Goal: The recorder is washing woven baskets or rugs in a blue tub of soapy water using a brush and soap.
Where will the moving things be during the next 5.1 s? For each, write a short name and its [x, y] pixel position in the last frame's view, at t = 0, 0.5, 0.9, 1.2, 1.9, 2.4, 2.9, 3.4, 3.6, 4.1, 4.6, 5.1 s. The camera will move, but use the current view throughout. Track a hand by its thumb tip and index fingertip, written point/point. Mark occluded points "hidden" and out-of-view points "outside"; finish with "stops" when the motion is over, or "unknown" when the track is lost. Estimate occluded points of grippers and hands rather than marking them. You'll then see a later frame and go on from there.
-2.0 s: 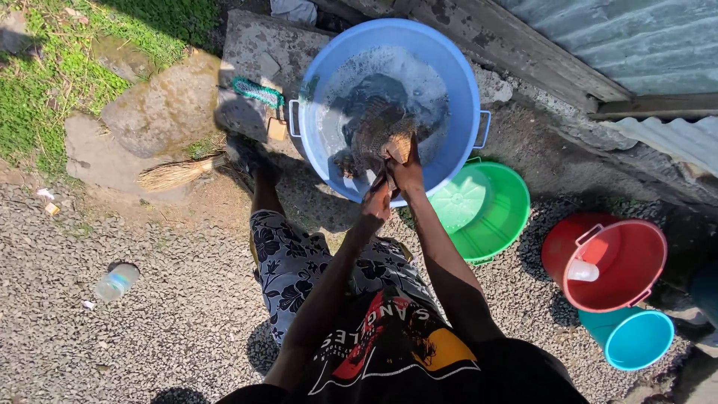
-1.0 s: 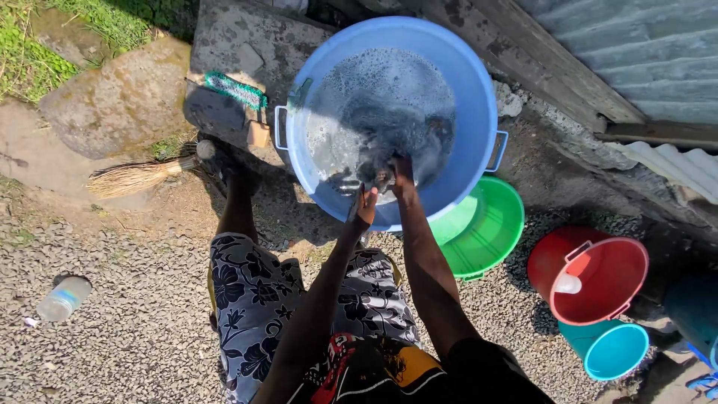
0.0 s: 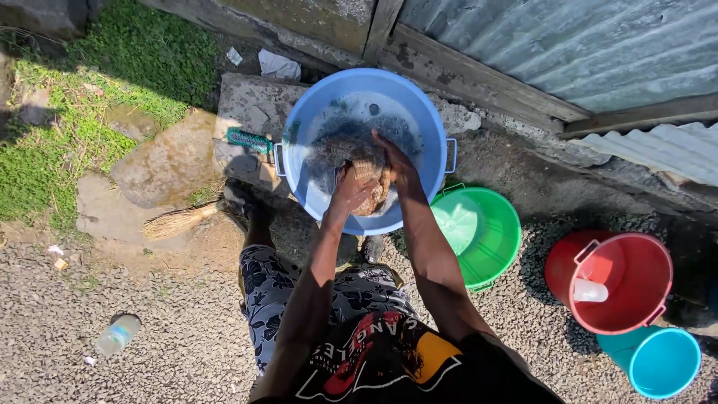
brown woven cloth: [361, 171] [372, 169] [361, 162] [350, 191] [370, 171] [360, 165] [352, 156] [368, 184] [375, 181] [370, 155] [358, 141] [370, 137]
left hand: [360, 173]/[357, 154] [352, 172]/[361, 154] [369, 176]/[366, 160] [342, 154]/[355, 162] [359, 160]/[362, 151] [338, 152]/[365, 157] [359, 152]/[355, 152] [352, 149]/[361, 159] [353, 146]/[364, 160] [374, 158]/[371, 161] [361, 124]/[359, 118] [368, 140]/[361, 127]
right hand: [373, 134]/[368, 133] [346, 180]/[357, 171] [370, 146]/[370, 138] [357, 176]/[352, 170] [369, 144]/[371, 131] [334, 193]/[335, 168] [370, 145]/[371, 159] [375, 154]/[375, 153] [340, 178]/[351, 179] [380, 142]/[376, 126] [332, 162]/[346, 158] [381, 110]/[376, 111]

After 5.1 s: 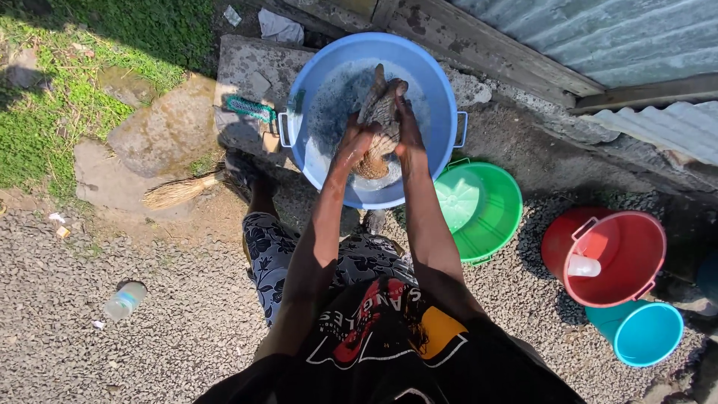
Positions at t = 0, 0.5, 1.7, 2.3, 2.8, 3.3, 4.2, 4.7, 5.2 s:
brown woven cloth: [379, 126] [351, 150] [366, 145] [452, 188] [523, 226] [494, 237] [351, 113] [405, 157] [368, 148]
left hand: [377, 128]/[369, 114] [348, 137]/[385, 135] [347, 168]/[383, 168] [335, 143]/[362, 119] [325, 130]/[345, 116] [321, 97]/[335, 91] [345, 117]/[351, 115] [386, 167]/[389, 141] [371, 159]/[368, 149]
right hand: [392, 97]/[385, 97] [350, 145]/[361, 125] [385, 111]/[391, 124] [535, 196]/[547, 191] unknown

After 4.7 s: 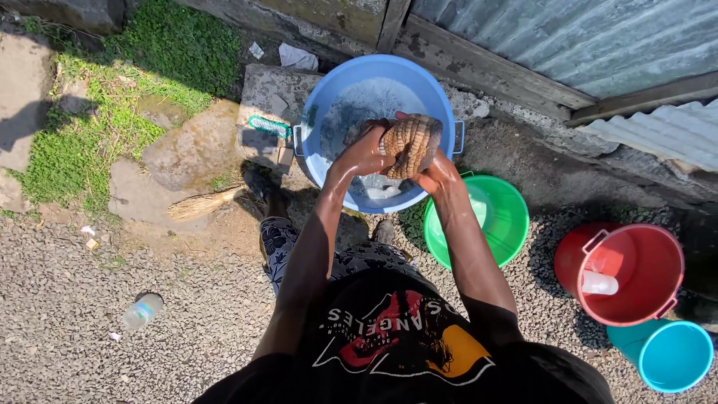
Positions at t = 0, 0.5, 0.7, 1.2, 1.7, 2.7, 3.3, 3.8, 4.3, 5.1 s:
brown woven cloth: [406, 145] [374, 143] [369, 142] [366, 146] [377, 133] [381, 146] [365, 144] [393, 119] [362, 139] [373, 153]
left hand: [389, 157]/[392, 134] [376, 153]/[374, 146] [355, 131]/[379, 139] [368, 134]/[368, 150] [389, 142]/[385, 132] [397, 155]/[395, 146] [355, 163]/[369, 135] [384, 140]/[379, 128] [358, 136]/[379, 142] [369, 148]/[369, 152]
right hand: [418, 129]/[397, 125] [392, 129]/[399, 115] [369, 158]/[369, 134] [387, 122]/[390, 130] [383, 109]/[379, 108] [384, 123]/[389, 122] [344, 173]/[360, 167] [393, 91]/[388, 86] [363, 142]/[370, 127] [384, 140]/[391, 146]

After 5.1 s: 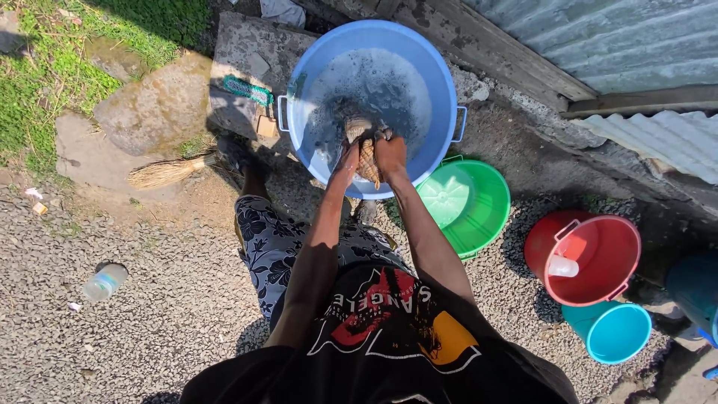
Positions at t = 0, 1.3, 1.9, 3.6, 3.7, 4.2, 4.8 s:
brown woven cloth: [363, 146] [356, 130] [356, 130] [356, 130] [356, 130] [356, 130] [348, 108]
tan soap bar: [266, 127] [266, 127] [266, 127] [263, 151] [259, 152] [323, 183] [403, 196]
left hand: [358, 139]/[357, 142] [376, 144]/[364, 125] [296, 177]/[296, 170] [247, 185]/[247, 182] [248, 190]/[248, 186] [270, 175]/[276, 172] [360, 138]/[363, 116]
right hand: [378, 136]/[384, 142] [389, 178]/[387, 169] [359, 192]/[354, 189] [262, 159]/[273, 151] [261, 160]/[268, 153] [332, 172]/[323, 171] [396, 194]/[395, 191]

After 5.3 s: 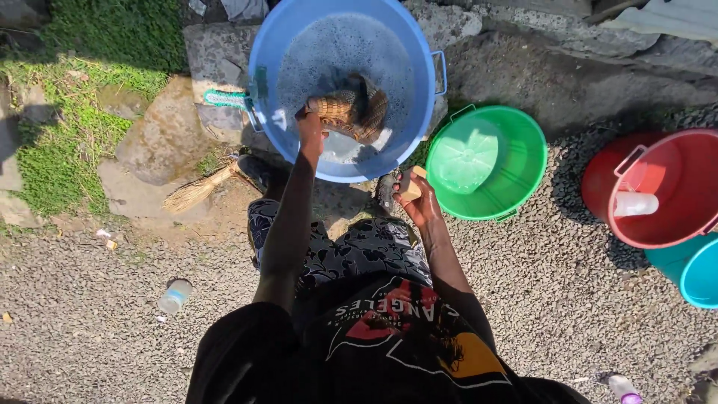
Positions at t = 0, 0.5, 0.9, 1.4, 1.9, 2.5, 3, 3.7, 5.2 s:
brown woven cloth: [350, 109] [313, 135] [306, 137] [298, 134] [303, 122] [307, 118] [307, 123] [319, 153] [307, 152]
tan soap bar: [413, 183] [388, 194] [375, 199] [379, 161] [377, 94] [375, 85] [373, 77] [344, 145] [315, 171]
left hand: [315, 108]/[317, 106] [289, 143]/[292, 137] [295, 144]/[284, 133] [292, 147]/[285, 134] [297, 157]/[289, 151] [299, 164]/[288, 158] [302, 155]/[296, 151] [301, 151]/[306, 145] [317, 167]/[329, 154]
right hand: [411, 173]/[409, 170] [388, 172]/[383, 170] [378, 184]/[374, 170] [389, 142]/[390, 134] [375, 114]/[382, 93] [375, 119]/[381, 107] [385, 80]/[380, 71] [338, 138]/[340, 124] [325, 154]/[324, 136]

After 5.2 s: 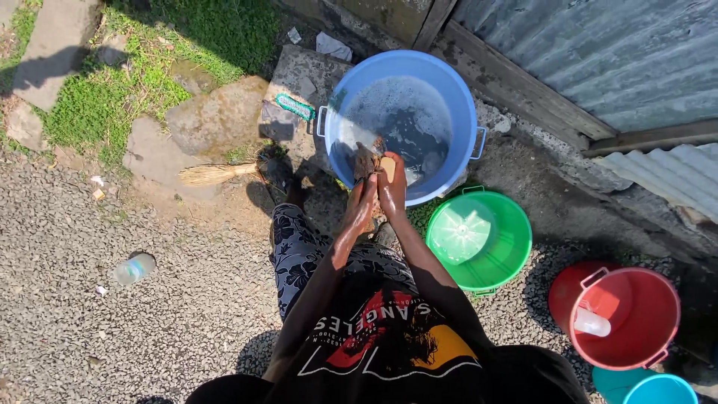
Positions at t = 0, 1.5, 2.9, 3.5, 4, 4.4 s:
brown woven cloth: [366, 163] [360, 144] [386, 152] [383, 154] [381, 156] [393, 144]
tan soap bar: [387, 168] hidden hidden hidden [403, 176] [402, 178]
left hand: [370, 177]/[376, 175] [373, 166]/[371, 169] [378, 168]/[381, 143] [373, 175]/[366, 164] [388, 158]/[381, 157] [399, 142]/[391, 140]
right hand: [378, 170]/[382, 157] [372, 164]/[368, 157] [394, 170]/[400, 148] [398, 179]/[397, 164] [408, 169]/[405, 163] [401, 174]/[402, 165]

